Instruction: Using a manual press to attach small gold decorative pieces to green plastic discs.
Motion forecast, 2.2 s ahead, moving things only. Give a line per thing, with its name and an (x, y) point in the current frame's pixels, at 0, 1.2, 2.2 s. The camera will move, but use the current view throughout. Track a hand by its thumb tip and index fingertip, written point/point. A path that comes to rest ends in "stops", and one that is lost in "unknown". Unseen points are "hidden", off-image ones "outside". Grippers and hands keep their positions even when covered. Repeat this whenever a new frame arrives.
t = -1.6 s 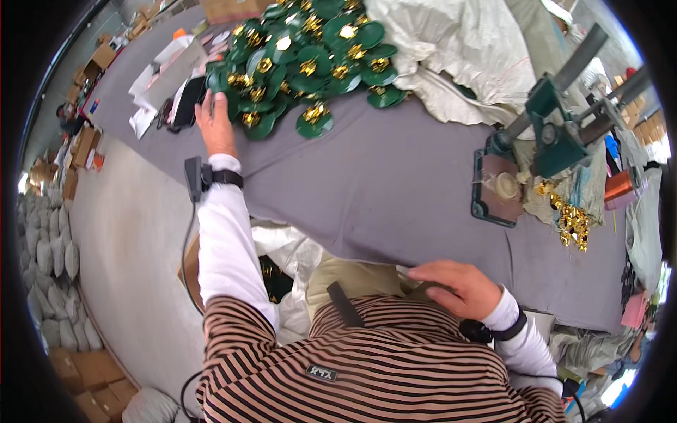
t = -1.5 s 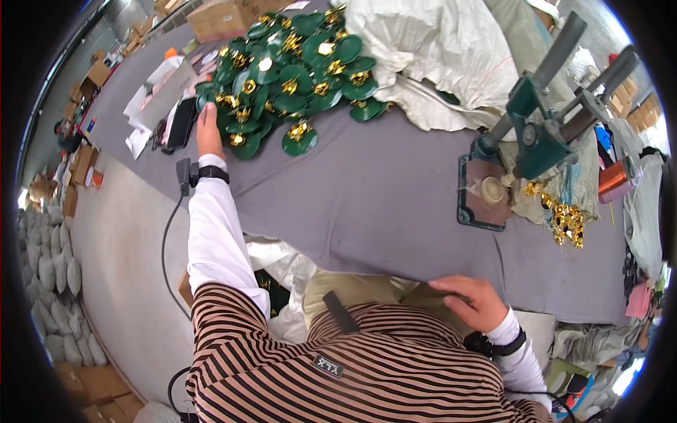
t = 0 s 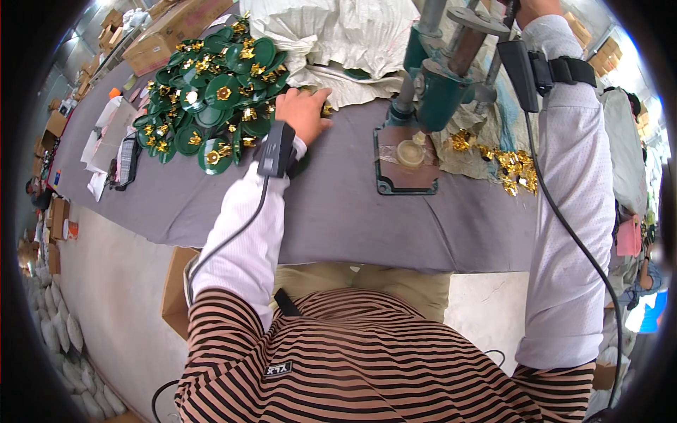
metal press lever with red knob: (504, 37) (515, 130) (515, 12)
green disc with gold ornament: (316, 108) (407, 154) (346, 191)
left hand: (324, 119)/(325, 90) (416, 158)/(403, 140) (325, 174)/(314, 144)
right hand: outside (635, 134)/(618, 131) outside

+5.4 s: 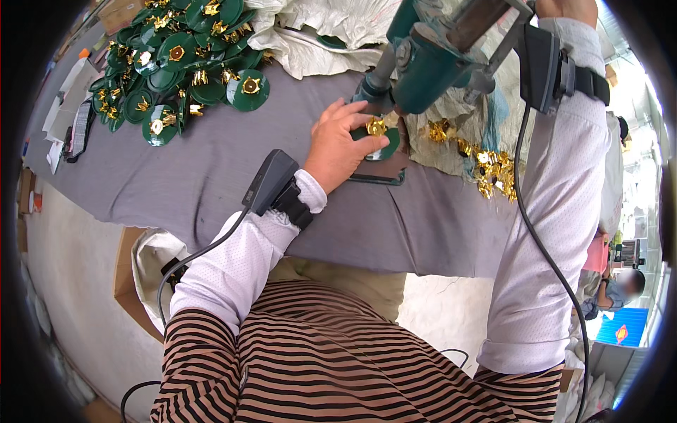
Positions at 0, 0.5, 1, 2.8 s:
metal press lever with red knob: (510, 37) (501, 148) (538, 49) (542, 91)
green disc with gold ornament: (248, 90) (248, 90) (248, 90) (380, 139)
left hand: (380, 143)/(370, 122) (389, 143)/(375, 115) (389, 140)/(378, 120) (393, 139)/(382, 95)

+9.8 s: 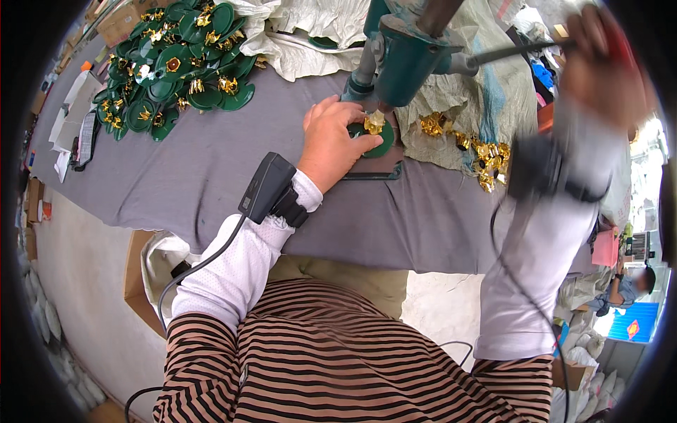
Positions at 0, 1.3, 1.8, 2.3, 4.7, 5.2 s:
metal press lever with red knob: hidden (516, 19) (495, 22) (529, 67) hidden (520, 120)
green disc with gold ornament: (372, 135) (278, 158) (278, 158) (278, 158) hidden hidden
green disc with gold ornament: hidden (200, 76) (367, 142) (371, 133) hidden hidden
left hand: (378, 140)/(365, 118) (195, 74)/(200, 71) (371, 147)/(364, 124) (376, 134)/(364, 115) (365, 145)/(358, 123) (376, 138)/(363, 116)

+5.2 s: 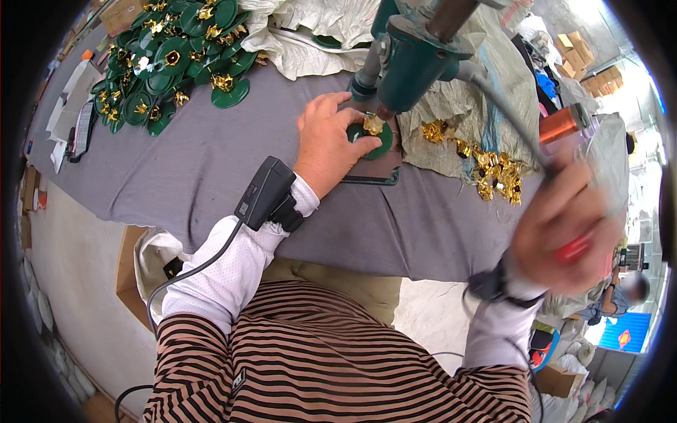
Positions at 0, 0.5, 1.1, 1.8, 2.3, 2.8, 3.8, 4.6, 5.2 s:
metal press lever with red knob: (520, 129) (529, 35) (504, 22) (497, 87) (478, 158) (505, 33) (520, 33) (527, 45) (535, 60)
green disc with gold ornament: (370, 136) (370, 134) (269, 160) (269, 160) (269, 160) (269, 160) hidden hidden hidden
green disc with gold ornament: hidden hidden hidden (362, 139) (374, 136) (375, 131) hidden hidden hidden
green disc with gold ornament: (230, 91) (230, 91) (230, 91) (230, 91) (230, 91) (230, 91) (230, 91) (380, 136) (377, 138)
left hand: (372, 141)/(359, 118) (368, 137)/(360, 117) (209, 83)/(220, 71) (364, 142)/(354, 122) (376, 138)/(369, 100) (376, 126)/(362, 92) (202, 136)/(196, 116) (373, 138)/(369, 108) (377, 137)/(376, 103)

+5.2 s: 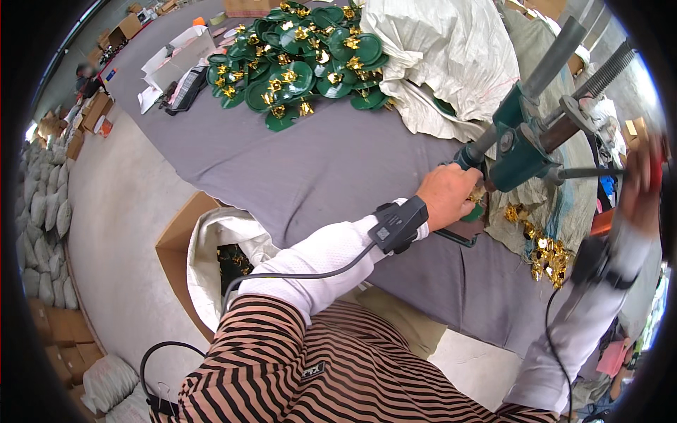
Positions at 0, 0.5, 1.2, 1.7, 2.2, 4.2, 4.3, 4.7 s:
metal press lever with red knob: (598, 172) (598, 132) (574, 138) (549, 236) hidden hidden (591, 175) (555, 214)
green disc with gold ornament: (472, 205) (387, 193) (387, 193) (387, 193) (387, 193) hidden hidden hidden
left hand: (469, 203)/(475, 175) (340, 135)/(339, 113) (461, 204)/(463, 185) (468, 203)/(469, 167) (466, 201)/(466, 164) (467, 205)/(460, 188) stops
right hand: (657, 168)/(650, 141) (626, 70)/(611, 54) (617, 51)/(606, 44) (547, 313)/(534, 316) unknown

